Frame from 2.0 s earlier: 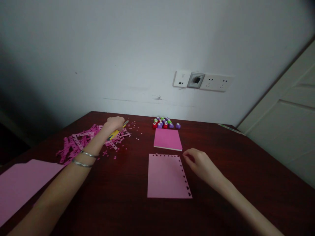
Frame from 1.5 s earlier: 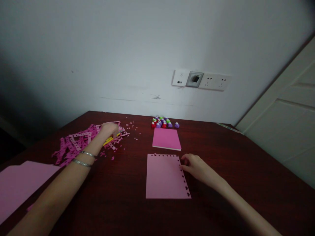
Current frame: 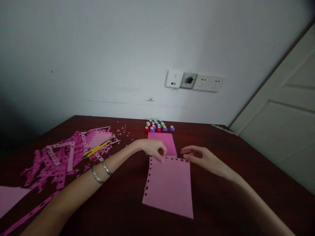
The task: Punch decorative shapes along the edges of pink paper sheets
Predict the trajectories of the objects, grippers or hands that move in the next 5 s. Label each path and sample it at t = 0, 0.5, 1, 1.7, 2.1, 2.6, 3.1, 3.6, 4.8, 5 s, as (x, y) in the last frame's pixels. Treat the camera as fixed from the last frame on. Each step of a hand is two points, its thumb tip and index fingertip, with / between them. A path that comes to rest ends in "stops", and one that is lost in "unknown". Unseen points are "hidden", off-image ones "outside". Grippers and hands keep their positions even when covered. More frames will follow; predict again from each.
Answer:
light pink paper sheet: (169, 186) (171, 169) (171, 177) (171, 178) (170, 176) (159, 169) (168, 166) (171, 166) (171, 167) (176, 165)
punched pink paper strip: hidden hidden hidden hidden hidden hidden (170, 142) (173, 145) (177, 145) (176, 142)
left hand: (164, 163)/(161, 160) (166, 149)/(165, 150) (174, 147)/(169, 152) (174, 148)/(168, 153) (173, 146)/(168, 152) (174, 139)/(167, 146) (173, 146)/(163, 150) (171, 149)/(166, 153) (170, 148)/(166, 153) (168, 150)/(164, 153)
right hand: (183, 157)/(181, 154) (172, 150)/(175, 157) (169, 153)/(170, 162) (171, 153)/(176, 165) unknown

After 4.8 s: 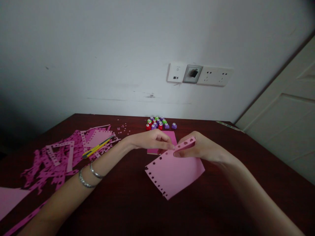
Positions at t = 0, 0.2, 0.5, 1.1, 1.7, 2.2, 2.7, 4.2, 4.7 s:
light pink paper sheet: (175, 171) (179, 168) (179, 169) (183, 167) (187, 164) (187, 164) (164, 175) (172, 169) (173, 174)
punched pink paper strip: (180, 146) (179, 143) (179, 144) (178, 139) (178, 136) (183, 136) (166, 154) (183, 165) (178, 150)
left hand: (173, 150)/(169, 155) (171, 152)/(166, 155) (173, 152)/(168, 154) (171, 147)/(169, 151) (169, 150)/(166, 153) (169, 150)/(166, 152) (167, 158)/(162, 160) (173, 157)/(168, 157) (177, 152)/(169, 153)
right hand: (175, 156)/(176, 157) (177, 153)/(174, 150) (176, 157)/(167, 141) (179, 154)/(171, 144) (182, 149)/(176, 142) (183, 143)/(179, 134) (181, 162)/(170, 140) (180, 142)/(175, 155) (176, 144)/(177, 152)

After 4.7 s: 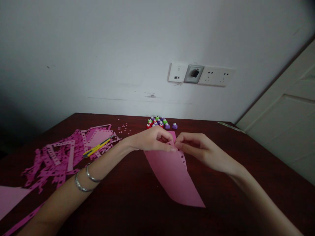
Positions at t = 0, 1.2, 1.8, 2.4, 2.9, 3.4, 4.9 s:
light pink paper sheet: (173, 175) (166, 166) (178, 165) (172, 178) (180, 184) (176, 171) (179, 170)
punched pink paper strip: (179, 151) (173, 141) (173, 139) (169, 156) (169, 159) (167, 157) (174, 140)
left hand: (177, 152)/(169, 154) (178, 146)/(172, 149) (177, 142)/(171, 147) (181, 150)/(175, 154) (181, 151)/(173, 156) (178, 149)/(174, 154) (176, 149)/(166, 151)
right hand: (177, 145)/(178, 153) (180, 140)/(182, 137) (178, 153)/(179, 158) (177, 158)/(171, 160) (176, 160)/(173, 164) (177, 155)/(172, 160) (178, 157)/(176, 155)

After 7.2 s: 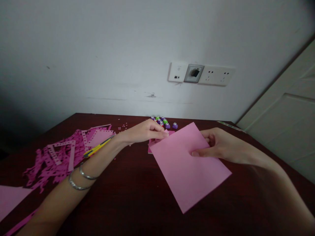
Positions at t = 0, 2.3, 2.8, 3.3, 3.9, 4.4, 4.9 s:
light pink paper sheet: (190, 164) (161, 144) (161, 145) (161, 145) (162, 147) (161, 148) (167, 137)
stack of dark pink paper: (153, 146) (171, 137) (172, 139) (173, 139) (172, 141) (171, 139) (177, 127)
left hand: (170, 135)/(159, 144) (153, 140)/(150, 142) (165, 143)/(166, 135) (165, 144)/(164, 135) (165, 144)/(164, 136) (166, 139)/(163, 136) (158, 112)/(157, 116)
right hand: (193, 154)/(186, 151) (170, 147)/(176, 141) (170, 146)/(176, 140) (171, 147)/(175, 142) (173, 150)/(175, 144) (173, 151)/(176, 141) (175, 140)/(174, 137)

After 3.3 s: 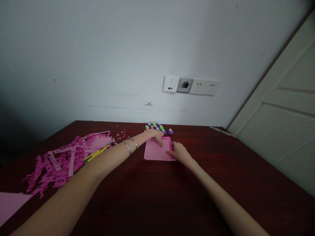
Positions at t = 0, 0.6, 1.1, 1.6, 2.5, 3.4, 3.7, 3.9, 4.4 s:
light pink paper sheet: (157, 150) (159, 152) (158, 153) (163, 142) (164, 153) (162, 139) (159, 143) (161, 143) (160, 140)
stack of dark pink paper: (168, 144) (168, 146) (167, 144) (171, 132) (171, 142) (168, 132) (165, 138) (164, 138) (164, 136)
left hand: (161, 148)/(161, 141) (161, 149)/(160, 142) (161, 144)/(159, 141) (154, 119)/(153, 123) (149, 148)/(150, 146) (156, 137)/(156, 133) (153, 140)/(154, 137) (154, 140)/(155, 136) (153, 142)/(154, 137)
right hand: (167, 152)/(171, 147) (169, 154)/(171, 148) (169, 156)/(171, 146) (170, 144)/(169, 142) (171, 153)/(171, 150) (168, 139)/(173, 133) (168, 144)/(169, 140) stops

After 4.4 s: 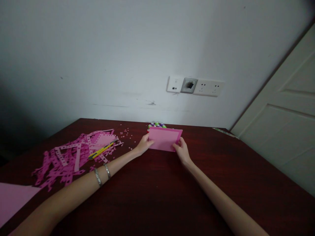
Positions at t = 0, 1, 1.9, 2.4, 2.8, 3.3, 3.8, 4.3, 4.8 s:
light pink paper sheet: (163, 140) (159, 155) stops
stack of dark pink paper: (167, 135) (160, 154) stops
left hand: (156, 141)/(157, 136) (150, 154)/(155, 148) (143, 135)/(144, 133) (142, 136)/(143, 134) (142, 136)/(142, 133) (142, 136)/(143, 133) (144, 135)/(142, 130) (149, 134)/(148, 131) (150, 131)/(148, 129)
right hand: (173, 145)/(173, 139) (169, 154)/(165, 147) (180, 142)/(178, 141) (182, 143)/(180, 139) stops

